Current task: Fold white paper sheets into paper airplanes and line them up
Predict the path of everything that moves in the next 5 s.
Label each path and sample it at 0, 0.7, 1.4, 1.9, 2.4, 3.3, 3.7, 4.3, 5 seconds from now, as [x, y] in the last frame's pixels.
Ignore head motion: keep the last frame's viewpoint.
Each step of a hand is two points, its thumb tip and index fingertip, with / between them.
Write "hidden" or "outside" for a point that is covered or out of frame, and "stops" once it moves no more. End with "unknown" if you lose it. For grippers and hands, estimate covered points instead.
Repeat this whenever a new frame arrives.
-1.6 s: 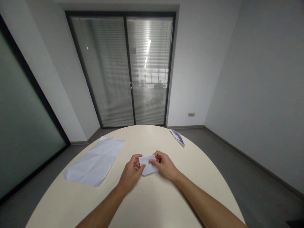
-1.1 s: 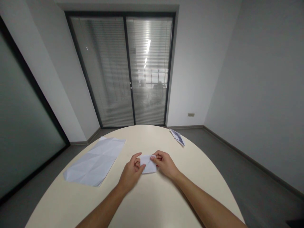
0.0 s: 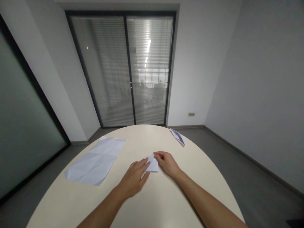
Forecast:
left hand: [148, 172]/[151, 163] [145, 171]/[149, 168] [146, 172]/[150, 166] [145, 172]/[149, 165] [145, 171]/[147, 162] [144, 168]/[146, 165] [142, 167]/[144, 165] [143, 168]/[145, 163] [142, 165]/[144, 159]
right hand: [154, 156]/[152, 154] [150, 168]/[148, 157] [152, 173]/[146, 158] [151, 174]/[147, 159] [150, 175]/[147, 160] [152, 173]/[148, 162] [153, 164]/[150, 160] [151, 171]/[148, 165] [153, 163]/[148, 158]

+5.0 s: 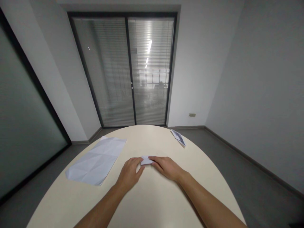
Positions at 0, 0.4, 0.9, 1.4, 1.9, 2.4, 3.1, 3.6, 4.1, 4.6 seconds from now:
left hand: [143, 166]/[144, 160] [140, 162]/[140, 158] [142, 163]/[142, 162] [143, 162]/[143, 156] [141, 160]/[142, 160] [140, 159]/[142, 159] [142, 160]/[144, 161] [137, 156]/[138, 156] [133, 155]/[134, 151] [133, 155]/[131, 151]
right hand: [153, 164]/[148, 159] [155, 164]/[147, 160] [154, 165]/[150, 162] [150, 163]/[145, 156] [153, 159]/[150, 153] [152, 159]/[151, 152] [150, 160]/[148, 159] [155, 154]/[153, 154] [159, 151]/[156, 149] [163, 151]/[159, 149]

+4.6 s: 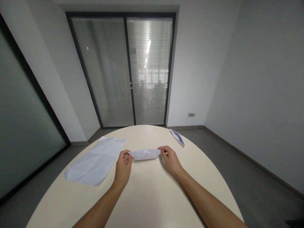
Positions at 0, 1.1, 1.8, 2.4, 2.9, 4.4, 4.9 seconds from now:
folded white paper boat: [145, 155] [150, 163] [146, 162] [143, 163] [141, 162] [147, 150] [152, 145]
left hand: [132, 155]/[130, 151] [137, 169]/[147, 165] [142, 167]/[147, 164] [142, 175]/[145, 162] [140, 172]/[138, 160] [136, 170]/[135, 159] [132, 171]/[132, 161]
right hand: [162, 150]/[158, 149] [162, 156]/[158, 156] [148, 168]/[149, 157] [144, 174]/[143, 159] [149, 167]/[149, 156] [159, 157]/[154, 151] [166, 151]/[161, 148]

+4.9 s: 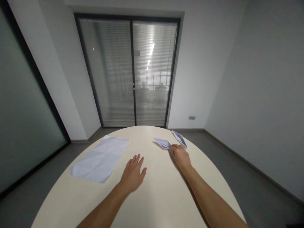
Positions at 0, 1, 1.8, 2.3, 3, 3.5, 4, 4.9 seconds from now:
folded white paper boat: [163, 144] [175, 136] [177, 141] stops
creased white paper sheet: [101, 159] [101, 159] [101, 159] [104, 158] [121, 148] [142, 172] [157, 178] [156, 179]
right hand: [175, 150]/[170, 148] [178, 144]/[177, 144] [172, 153]/[174, 154] [172, 156]/[173, 156] [170, 157]/[170, 156] [178, 148]/[174, 142] [155, 170]/[152, 161] [156, 168]/[158, 156]

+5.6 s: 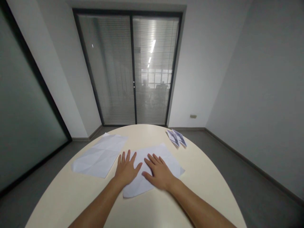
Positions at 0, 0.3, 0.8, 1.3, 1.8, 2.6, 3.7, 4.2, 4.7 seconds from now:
creased white paper sheet: [148, 169] [146, 169] [146, 171] [145, 167] [143, 163] [142, 156] [146, 155] [146, 155] [147, 153]
left hand: [141, 164]/[135, 153] [138, 165]/[132, 154] [143, 172]/[146, 160] [142, 167]/[142, 157] [140, 163]/[139, 154] [143, 164]/[139, 154] [144, 177]/[145, 161] [144, 174]/[145, 162] [141, 175]/[142, 165]
right hand: [144, 172]/[146, 158] [152, 164]/[154, 152] [157, 157]/[158, 150] [152, 162]/[155, 151] [143, 176]/[146, 158] [145, 180]/[144, 160] [153, 177]/[150, 158] [154, 179]/[148, 164] [159, 169]/[155, 167]

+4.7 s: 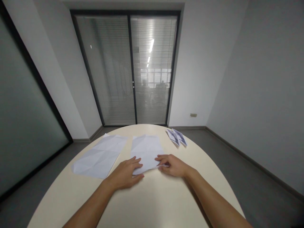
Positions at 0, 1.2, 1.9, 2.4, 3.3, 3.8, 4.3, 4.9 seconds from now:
creased white paper sheet: [147, 153] [149, 152] [149, 152] [149, 153] [149, 162] [151, 170] stops
left hand: [142, 176]/[143, 166] [138, 160]/[140, 157] [136, 161]/[136, 157] [136, 160]/[134, 151] [141, 174]/[142, 159] [147, 181]/[149, 162] [146, 181]/[148, 162] [143, 178]/[147, 162]
right hand: [160, 169]/[156, 168] [163, 154]/[161, 153] [164, 152]/[167, 155] [164, 152]/[165, 153] [162, 155]/[162, 147] [149, 169]/[148, 157] [151, 168]/[149, 155] [156, 163]/[156, 151]

